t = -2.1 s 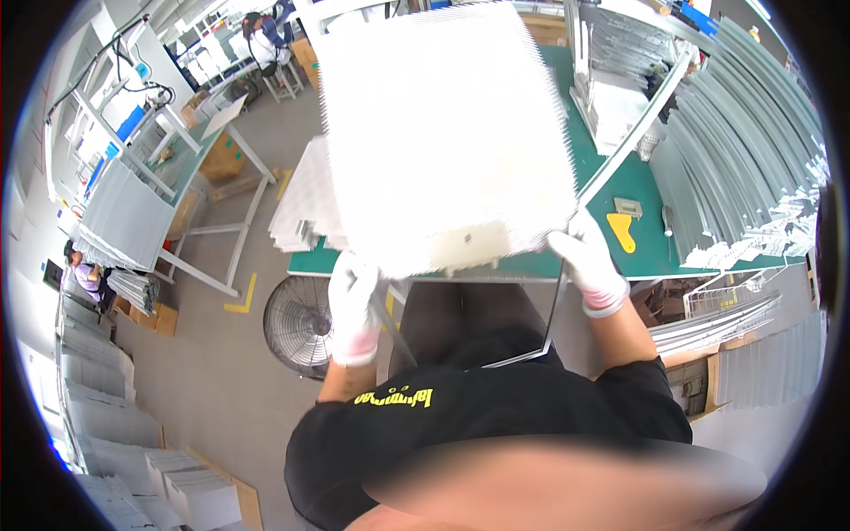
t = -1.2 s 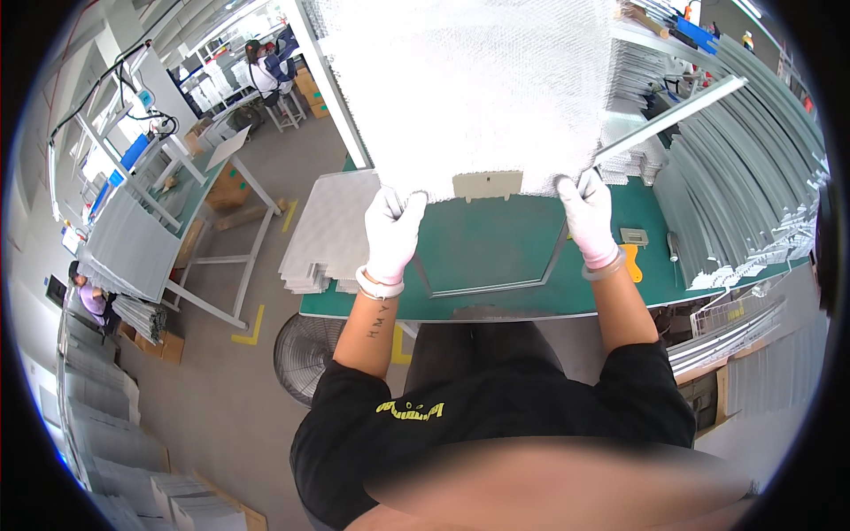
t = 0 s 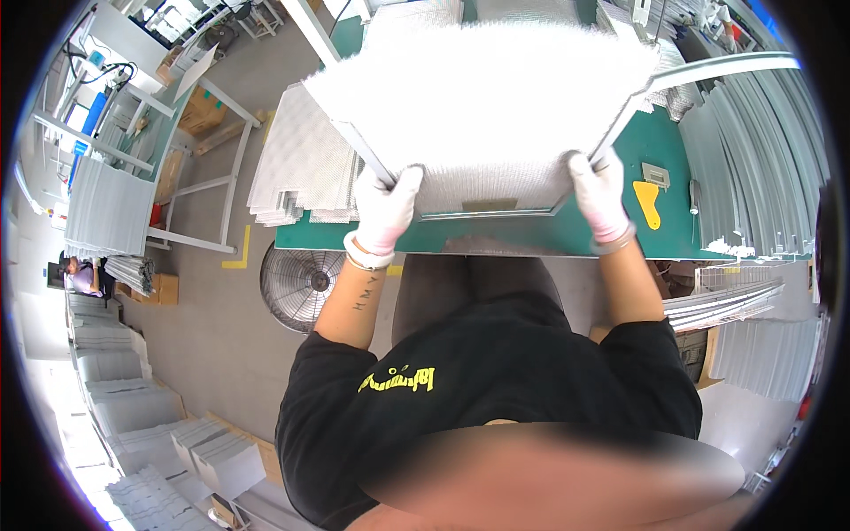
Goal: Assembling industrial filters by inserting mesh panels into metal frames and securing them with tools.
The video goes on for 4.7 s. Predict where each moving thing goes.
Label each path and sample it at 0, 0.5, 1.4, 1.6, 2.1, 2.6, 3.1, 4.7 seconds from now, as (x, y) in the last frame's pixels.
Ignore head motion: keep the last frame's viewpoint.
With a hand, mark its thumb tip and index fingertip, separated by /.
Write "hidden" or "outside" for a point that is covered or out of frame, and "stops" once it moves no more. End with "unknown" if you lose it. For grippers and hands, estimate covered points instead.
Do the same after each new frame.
layered mesh panel with latch plate: (485, 113) (486, 142) (511, 312) (510, 310) (510, 310) (508, 312) (507, 312) (502, 153)
metal filter frame: (485, 146) (488, 152) (511, 312) (510, 310) (510, 310) (508, 312) (507, 312) (511, 156)
left hand: (416, 167)/(406, 166) (366, 129)/(355, 98) (435, 256)/(455, 231) (439, 255)/(456, 231) (412, 233)/(429, 213) (447, 215)/(448, 216) (509, 222)/(528, 208) (394, 167)/(393, 148)
right hand: (569, 151)/(570, 139) (609, 92)/(600, 83) (626, 347)/(636, 328) (633, 347)/(617, 331) (626, 348)/(631, 328) (617, 348)/(627, 335) (620, 350)/(624, 332) (626, 126)/(695, 102)

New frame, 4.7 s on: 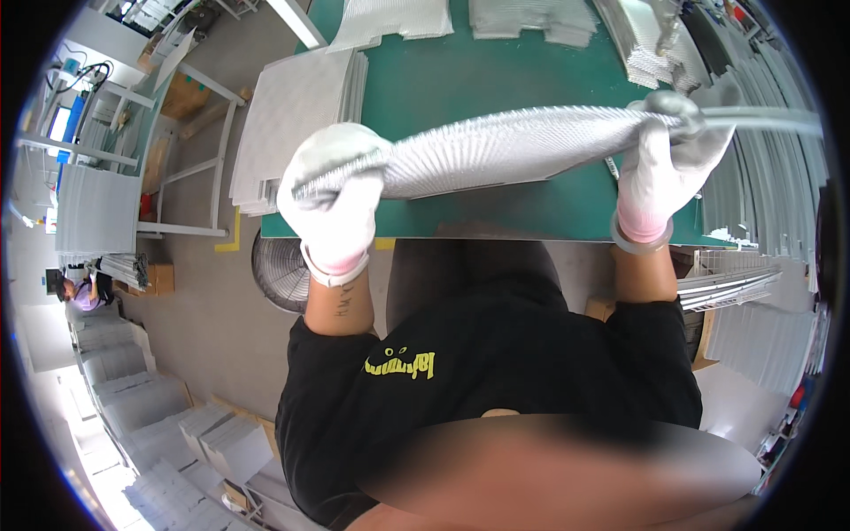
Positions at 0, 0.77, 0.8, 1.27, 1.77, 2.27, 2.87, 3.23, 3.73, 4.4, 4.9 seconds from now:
layered mesh panel with latch plate: (494, 150) (480, 137) (480, 137) (465, 152) (460, 144) (447, 137) (448, 138) (446, 82) (453, 109) (463, 98) (454, 104)
metal filter frame: (505, 154) (480, 131) (480, 132) (464, 146) (460, 144) (447, 137) (448, 138) (446, 82) (453, 109) (463, 98) (454, 104)
mallet with yellow-green tip: (612, 169) (612, 169) (612, 169) (612, 169) (612, 169) (612, 169) (612, 169) (611, 174) (675, 182) (725, 153) (626, 177)
left hand: (372, 167)/(369, 148) (371, 108)/(369, 93) (371, 109)/(369, 93) (387, 118)/(383, 93) (381, 90)/(311, 82) (345, 93)/(317, 71) (363, 91)/(337, 67) (336, 21)/outside (594, 149)/(628, 126) (616, 110)/(608, 42) (614, 130)/(601, 105)
right hand: (636, 119)/(714, 100) (616, 114)/(565, 54) (611, 114)/(559, 53) (541, 107)/(477, 66) (510, 96)/(442, 62) (521, 79)/(449, 47) (518, 93)/(451, 60) (623, 177)/(633, 140) (673, 226)/(683, 184) (705, 207)/(712, 159) (661, 101)/(682, 62)

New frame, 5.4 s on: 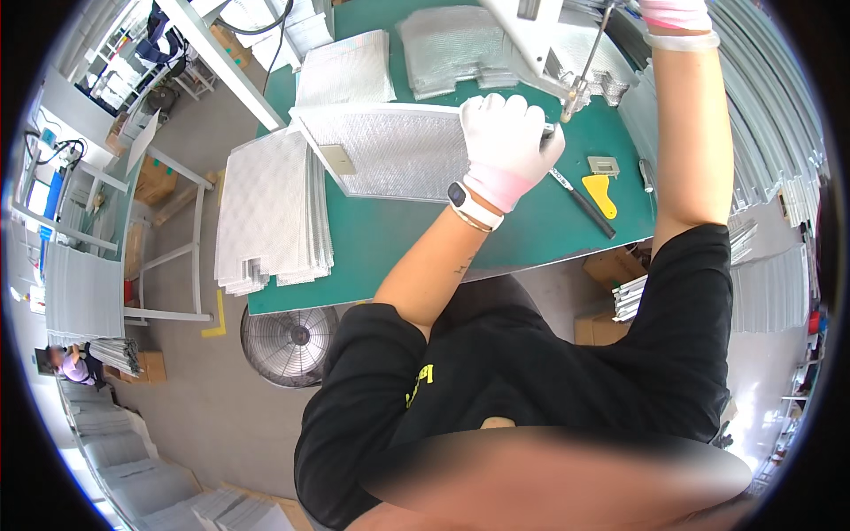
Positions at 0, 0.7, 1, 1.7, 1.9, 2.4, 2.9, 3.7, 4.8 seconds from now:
layered mesh panel with latch plate: (412, 151) (409, 151) (409, 151) (412, 152) (413, 151) (410, 153) (408, 153) (395, 158) (432, 252)
metal filter frame: (412, 151) (409, 151) (409, 151) (412, 152) (413, 151) (410, 153) (408, 153) (395, 158) (432, 252)
hanging power drill with fastener feeder: (558, 29) (523, 33) (519, 37) (526, 49) (530, 47) (517, 45) (500, 49) (488, 61) (509, 48)
left hand: (550, 128)/(533, 132) (549, 134)/(542, 127) (550, 133)/(552, 120) (552, 139)/(549, 130) (551, 142)/(550, 132) (551, 148)/(553, 125) (549, 143)/(552, 123) (546, 155)/(541, 145) (430, 355)/(434, 349)

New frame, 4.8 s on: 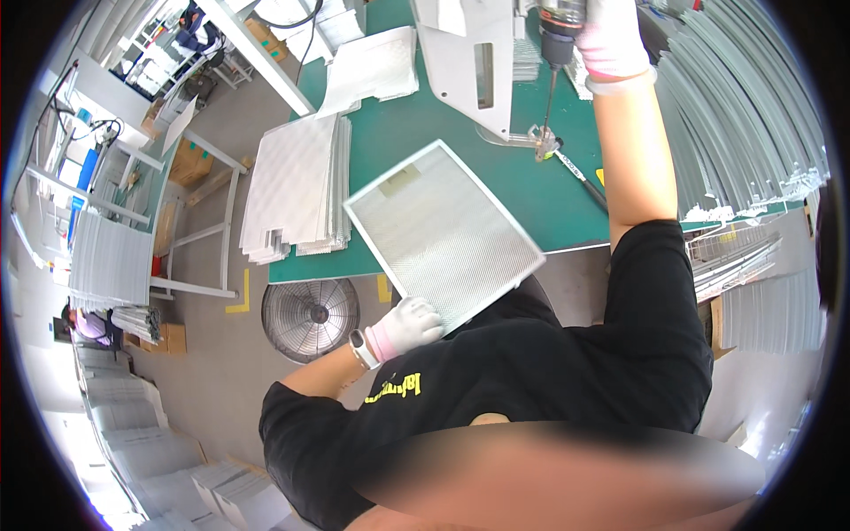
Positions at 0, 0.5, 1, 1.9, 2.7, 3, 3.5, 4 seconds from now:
layered mesh panel with latch plate: (445, 236) (478, 246) (536, 290) (540, 301) (472, 223) (473, 232) (475, 233) (470, 245)
metal filter frame: (445, 236) (478, 246) (536, 280) (539, 290) (472, 223) (473, 232) (475, 233) (470, 245)
mallet with yellow-green tip: (582, 179) (582, 179) (582, 179) (582, 179) (582, 179) (585, 180) (549, 165) (438, 166)
hanging power drill with fastener feeder: (505, 40) (521, 51) (515, 105) (524, 142) (607, 45) (630, 19) stops
left hand: (434, 336)/(438, 329) (440, 188)/(430, 186) (507, 268)/(502, 241) (526, 287)/(533, 249) (460, 138)/(444, 111) (409, 243)/(393, 218) (421, 312)/(429, 303) (437, 326)/(435, 304)
right hand: outside outside outside (564, 67)/(520, 55) unknown

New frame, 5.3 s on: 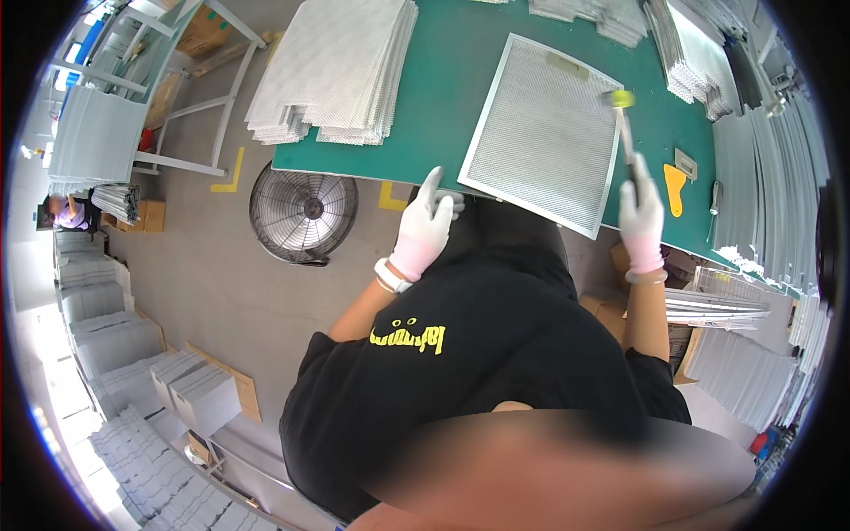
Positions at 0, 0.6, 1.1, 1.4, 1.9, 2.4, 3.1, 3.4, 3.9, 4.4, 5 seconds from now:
layered mesh panel with latch plate: (547, 133) (547, 133) (551, 131) (547, 132) (552, 171) hidden hidden hidden hidden hidden hidden
metal filter frame: (547, 133) (547, 133) (551, 131) (547, 132) (552, 171) hidden hidden hidden hidden hidden hidden
mallet with yellow-green tip: (630, 149) (521, 200) (624, 278) (633, 254) (658, 147) stops
notched mesh sheet: (328, 66) (328, 66) (328, 66) (328, 66) (328, 66) (339, 51) (273, 18) (513, 76) (516, 140) (517, 136) (518, 132)
left hand: (447, 198)/(440, 170) (454, 216)/(443, 182) (537, 228)/(550, 216) (544, 226)/(550, 215) (488, 266)/(497, 253) (356, 99)/(317, 78) (235, 55)/(238, 58) (486, 183)/(458, 124) outside outside outside
right hand: (629, 185)/(636, 155) (551, 231)/(536, 201) (633, 302)/(635, 275) (641, 276)/(644, 246) (638, 158)/(635, 122) unknown

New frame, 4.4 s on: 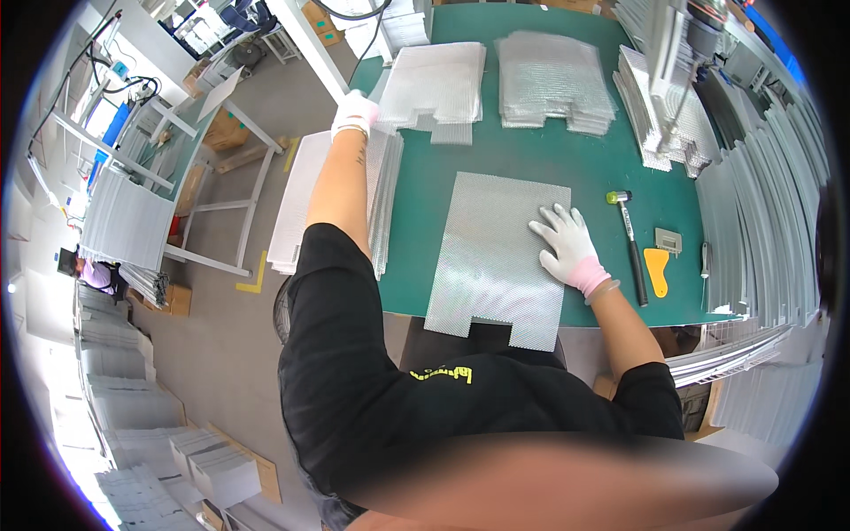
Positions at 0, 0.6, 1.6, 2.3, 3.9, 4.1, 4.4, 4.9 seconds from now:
notched mesh sheet: (428, 90) (420, 86) (501, 247) (502, 248) (508, 234) stops
coarse notched mesh sheet: (552, 77) (552, 77) (552, 77) (552, 77) (565, 71) (559, 130) (518, 226) (512, 232)
left hand: (370, 104)/(361, 98) (349, 91)/(349, 81) (464, 304)/(449, 273) (465, 309)/(451, 279) (470, 282)/(458, 252) (476, 280)/(460, 243) (467, 276)/(450, 237) (480, 272)/(456, 232)

